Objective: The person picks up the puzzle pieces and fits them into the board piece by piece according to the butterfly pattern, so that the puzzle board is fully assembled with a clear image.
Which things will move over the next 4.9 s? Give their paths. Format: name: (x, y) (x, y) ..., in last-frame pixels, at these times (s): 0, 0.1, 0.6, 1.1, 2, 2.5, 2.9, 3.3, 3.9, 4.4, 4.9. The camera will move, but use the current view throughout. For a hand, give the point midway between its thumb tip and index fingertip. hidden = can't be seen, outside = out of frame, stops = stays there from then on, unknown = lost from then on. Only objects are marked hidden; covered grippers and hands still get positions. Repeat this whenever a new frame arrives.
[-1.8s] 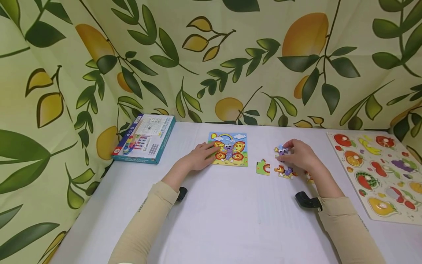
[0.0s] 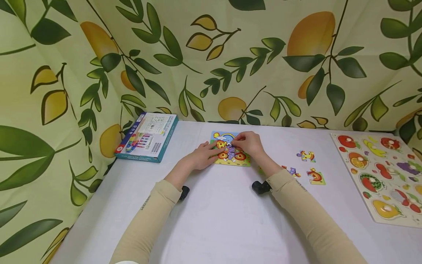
right hand: (235, 143) (235, 143) (235, 143) (235, 143) (235, 142) (235, 141) (235, 142) (234, 144) (233, 144) (236, 142) (307, 148)

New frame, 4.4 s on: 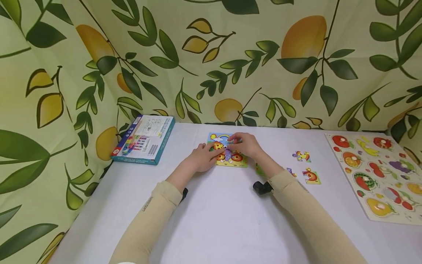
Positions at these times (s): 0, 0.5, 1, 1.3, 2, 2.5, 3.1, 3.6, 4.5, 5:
yellow upper-wing puzzle piece: (303, 156) (303, 156) (303, 155) (282, 153) (237, 147) stops
right hand: (233, 143) (302, 148) (311, 156) unknown

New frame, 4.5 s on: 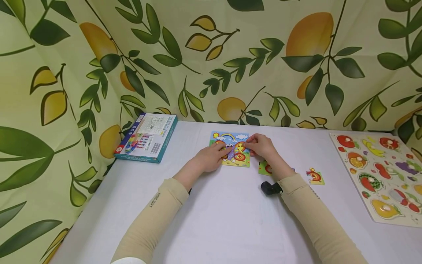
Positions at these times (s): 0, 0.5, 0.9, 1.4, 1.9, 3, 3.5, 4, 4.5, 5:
green corner puzzle piece: (264, 168) (264, 168) (264, 168) (264, 168) (264, 168) (265, 168) (260, 167) (222, 150) (217, 154) (217, 154)
left hand: (230, 154) (231, 153) (231, 154) (231, 153) (230, 153) (219, 151) unknown
right hand: (249, 144) (248, 145) (247, 148) (247, 146) (247, 147) (272, 170) (265, 165) (230, 148) (222, 152) (222, 153)

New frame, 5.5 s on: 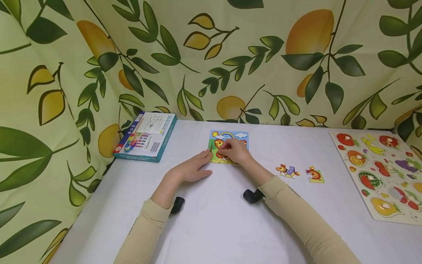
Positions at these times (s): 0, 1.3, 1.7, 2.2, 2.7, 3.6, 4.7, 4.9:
right hand: (222, 152) (221, 151) (220, 149) (221, 148) (221, 148) (221, 149) (226, 152) (246, 154)

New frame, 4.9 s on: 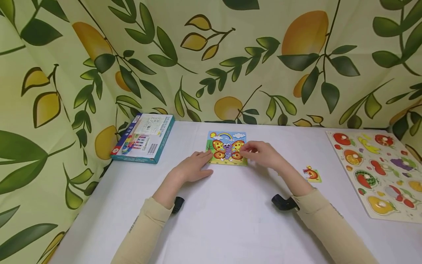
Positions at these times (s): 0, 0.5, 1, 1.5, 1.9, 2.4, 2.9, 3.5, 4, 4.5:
purple and orange butterfly-body puzzle piece: (285, 171) (284, 170) (282, 166) (228, 154) (225, 155) stops
right hand: (244, 154) (290, 172) (287, 168) (238, 150) (231, 153) (231, 154) (231, 152) (231, 151) (231, 153) (232, 157)

